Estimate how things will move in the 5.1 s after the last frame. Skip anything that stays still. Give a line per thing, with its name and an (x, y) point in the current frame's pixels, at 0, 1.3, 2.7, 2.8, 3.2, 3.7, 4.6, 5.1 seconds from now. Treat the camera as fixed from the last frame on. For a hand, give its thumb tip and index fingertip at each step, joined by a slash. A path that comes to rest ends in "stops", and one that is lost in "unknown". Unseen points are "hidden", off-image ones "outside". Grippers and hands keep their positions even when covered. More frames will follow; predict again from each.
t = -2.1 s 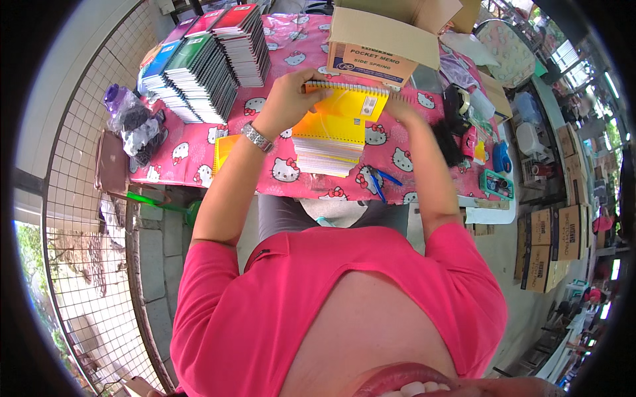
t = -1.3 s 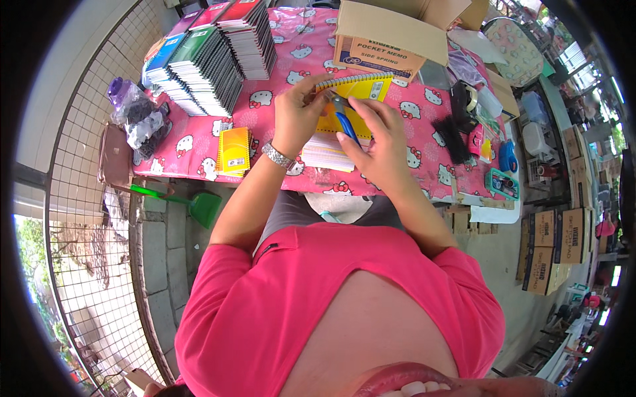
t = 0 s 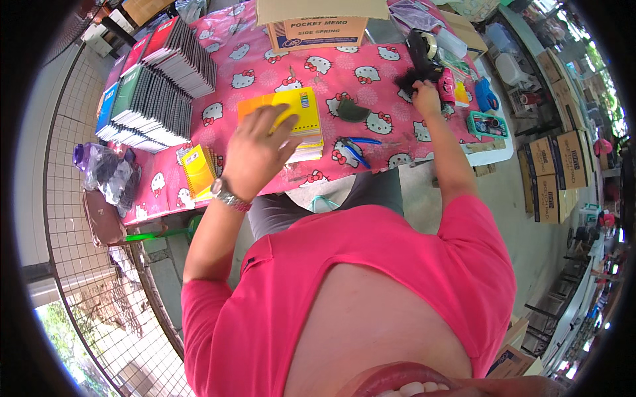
blue-handled pliers: (356, 148) (356, 148) (356, 148) (356, 148) (356, 148) (356, 148) (321, 111) (271, 135)
dark green rubber pad: (352, 110) (352, 110) (328, 64) (308, 72) (299, 77) (282, 57) (330, 84) (356, 100)
yellow pocket notebook: (280, 111) (267, 97) (271, 100) (273, 100) (273, 103) (273, 107) (272, 83) (260, 80)
black spiral coil: hidden (333, 90) (315, 98) (327, 92) (300, 92) (285, 92) (277, 66) (270, 64)
left hand: (291, 137)/(294, 119) (297, 96)/(297, 84) (299, 107)/(277, 89) (302, 105)/(278, 87) (293, 103)/(270, 85) (266, 98)/(251, 85) (252, 88)/(248, 85) (243, 103)/(239, 91)
right hand: (415, 92)/(414, 84) (348, 92)/(338, 85) (340, 73)/(293, 59) (328, 75)/(290, 54) (318, 77)/(282, 62) (300, 69)/(255, 65) (323, 121)/(327, 92) (271, 125)/(262, 120)

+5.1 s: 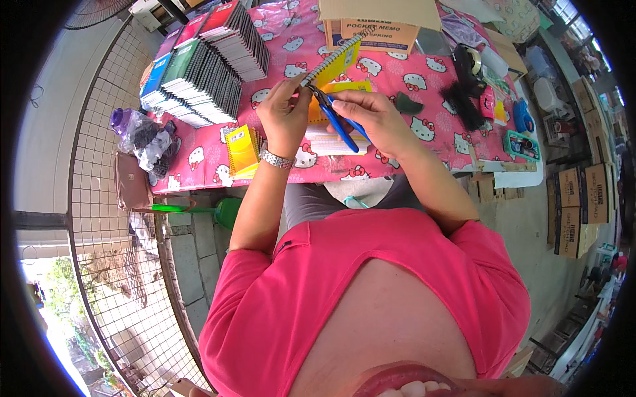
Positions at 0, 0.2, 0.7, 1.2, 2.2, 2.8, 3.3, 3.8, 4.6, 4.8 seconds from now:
blue-handled pliers: (335, 118) (395, 94) (405, 155) stops
dark green rubber pad: (407, 103) (407, 103) (407, 103) (407, 103) (407, 103) (377, 69) (413, 71) (384, 88) (382, 153) (394, 132)
yellow pocket notebook: (333, 66) (269, 78) (252, 140) stops
yellow pocket notebook: (338, 100) (338, 100) (338, 100) (358, 98) (354, 82) (335, 87) (362, 90) (359, 96) (355, 104) (359, 88)
black spiral coil: hidden hidden hidden (452, 105) (391, 90) (371, 109) (407, 105) hidden hidden hidden
left hand: (306, 87)/(305, 74) (244, 95)/(242, 84) (262, 94)/(259, 76) (347, 125)/(357, 114) (365, 94)/(367, 78) (344, 100)/(335, 81) (361, 95)/(353, 80) (345, 99)/(349, 86) (330, 106)/(341, 99) (338, 85)/(345, 81)
right hand: (335, 110)/(324, 105) (384, 101)/(388, 80) (447, 112)/(453, 109) (453, 109)/(452, 99) (390, 85)/(381, 56) (378, 79)/(372, 62) (424, 74)/(390, 46) (394, 70)/(365, 62) (383, 165)/(380, 140) (390, 144)/(396, 121)

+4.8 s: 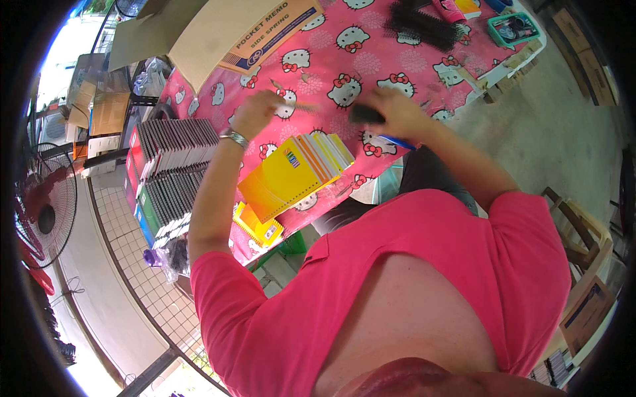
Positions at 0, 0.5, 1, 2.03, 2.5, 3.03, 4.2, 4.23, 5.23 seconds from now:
blue-handled pliers: (396, 141) (396, 141) (396, 141) (396, 141) (396, 141) (396, 141) (360, 151) (340, 170) (375, 118)
dark green rubber pad: (366, 114) (378, 86) (276, 133) (261, 145) (239, 144) (248, 150) (353, 92) stops
yellow pocket notebook: (295, 106) (270, 172) (277, 173) (270, 163) (272, 163) (274, 156) (268, 152) (269, 152) (240, 218)
black spiral coil: hidden (378, 122) (336, 140) (302, 133) (300, 125) (289, 139) (264, 119) (265, 119) hidden
left hand: (279, 109)/(282, 99) (239, 186)/(237, 167) (265, 170)/(246, 164) (260, 164)/(243, 158) (255, 162)/(245, 159) (257, 160)/(244, 152) (239, 162)/(232, 157) (239, 163)/(232, 158) (246, 230)/(244, 234)
right hand: (371, 130)/(359, 100) (384, 94)/(365, 74) (304, 134)/(257, 125) (275, 133)/(237, 129) (257, 148)/(228, 146) (253, 142)/(232, 145) (359, 138)/(355, 104) (345, 154)/(337, 120) (367, 118)/(363, 99)

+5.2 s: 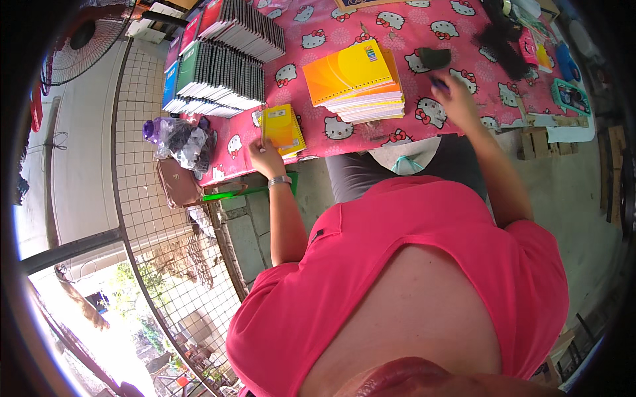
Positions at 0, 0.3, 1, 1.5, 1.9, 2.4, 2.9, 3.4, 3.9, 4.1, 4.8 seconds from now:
blue-handled pliers: (439, 85) (447, 111) stops
dark green rubber pad: (433, 58) (433, 58) (433, 58) (433, 58) (433, 58) (433, 58) (414, 52) (378, 44) (384, 33) (391, 34) (362, 31)
yellow pocket notebook: (263, 127) (278, 131) (287, 129) (290, 120) stops
yellow pocket notebook: (347, 72) (347, 72) (347, 72) (349, 70) (355, 70) (349, 65) (354, 71) (357, 75) (360, 75) (361, 76) (355, 71)
black spiral coil: hidden hidden hidden (400, 42) (382, 54) (391, 57) (398, 70) (398, 72) (392, 66) (374, 65) (358, 56)
left hand: (263, 140)/(259, 143) (284, 126)/(258, 126) (302, 131)/(268, 107) (357, 104)/(361, 82) (328, 71)/(336, 62) (370, 68)/(367, 54) (364, 64)/(363, 61) (357, 73)/(344, 60) (370, 74)/(349, 57) (370, 73)/(347, 56) (341, 65)/(321, 52)
right hand: (429, 87)/(433, 72) (459, 60)/(465, 53) (494, 37)/(493, 28) (415, 57)/(406, 42) (391, 59)/(378, 45) (387, 56)/(372, 32) (414, 46)/(422, 30) (386, 53)/(351, 39) (396, 53)/(359, 43) (394, 54)/(363, 43) (373, 36)/(334, 31)

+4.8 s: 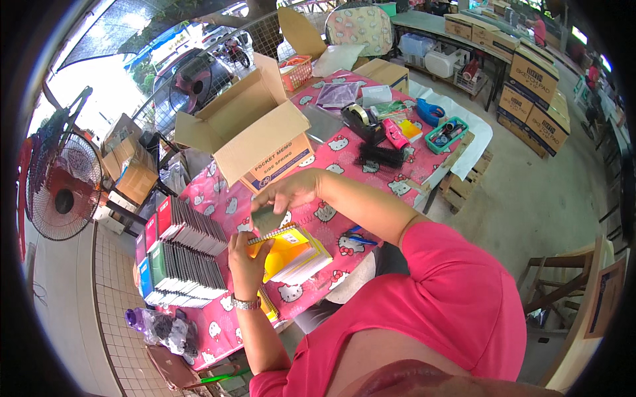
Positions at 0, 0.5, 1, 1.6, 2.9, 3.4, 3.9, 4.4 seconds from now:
blue-handled pliers: (359, 235) (359, 235) (356, 229) (262, 256) hidden (338, 225) stops
dark green rubber pad: (267, 218) (331, 186) (339, 197) stops
yellow pocket notebook: (276, 244) (284, 225) (278, 224) (284, 222) hidden (292, 148) (325, 156) (324, 144)
black spiral coil: (274, 233) (278, 211) (266, 214) (273, 213) hidden hidden hidden hidden
blue pen-like stick: hidden hidden hidden hidden hidden hidden (392, 189) (458, 271)
left hand: (269, 242)/(253, 237) (262, 236)/(252, 233) (259, 237)/(251, 234) (258, 239)/(254, 234) (309, 189)/(303, 176) (345, 171)/(340, 157) (355, 172)/(350, 158) (369, 169)/(365, 155)
right hand: (276, 217)/(254, 221) (319, 202)/(317, 188) (363, 231)/(361, 213) (285, 257)/(277, 231) (329, 206)/(335, 207) (300, 188)/(293, 184) (347, 196)/(343, 186) (450, 277)/(453, 270)

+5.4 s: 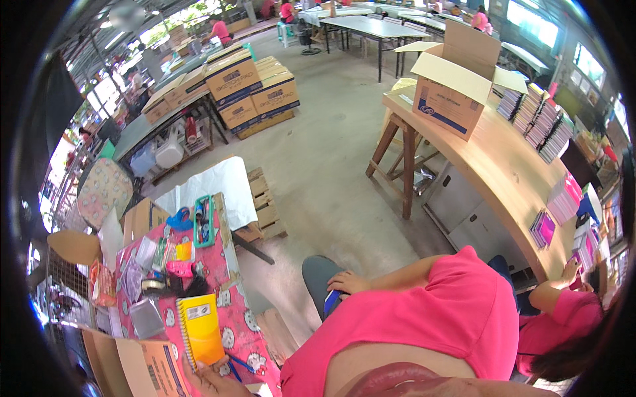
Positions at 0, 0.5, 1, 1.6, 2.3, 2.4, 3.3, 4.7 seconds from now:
yellow pocket notebook: (201, 331) outside outside outside outside outside outside outside
blue pen-like stick: (331, 301) (272, 303) (210, 328) (208, 249) (205, 277) stops
left hand: (198, 360)/(185, 353) outside unknown
right hand: (341, 298)/(329, 291) (296, 295)/(279, 291) (219, 304)/(211, 303) (217, 251)/(215, 240) (204, 296)/(196, 290) (205, 303)/(195, 296) (241, 392)/(196, 393) (192, 320)/(186, 319)

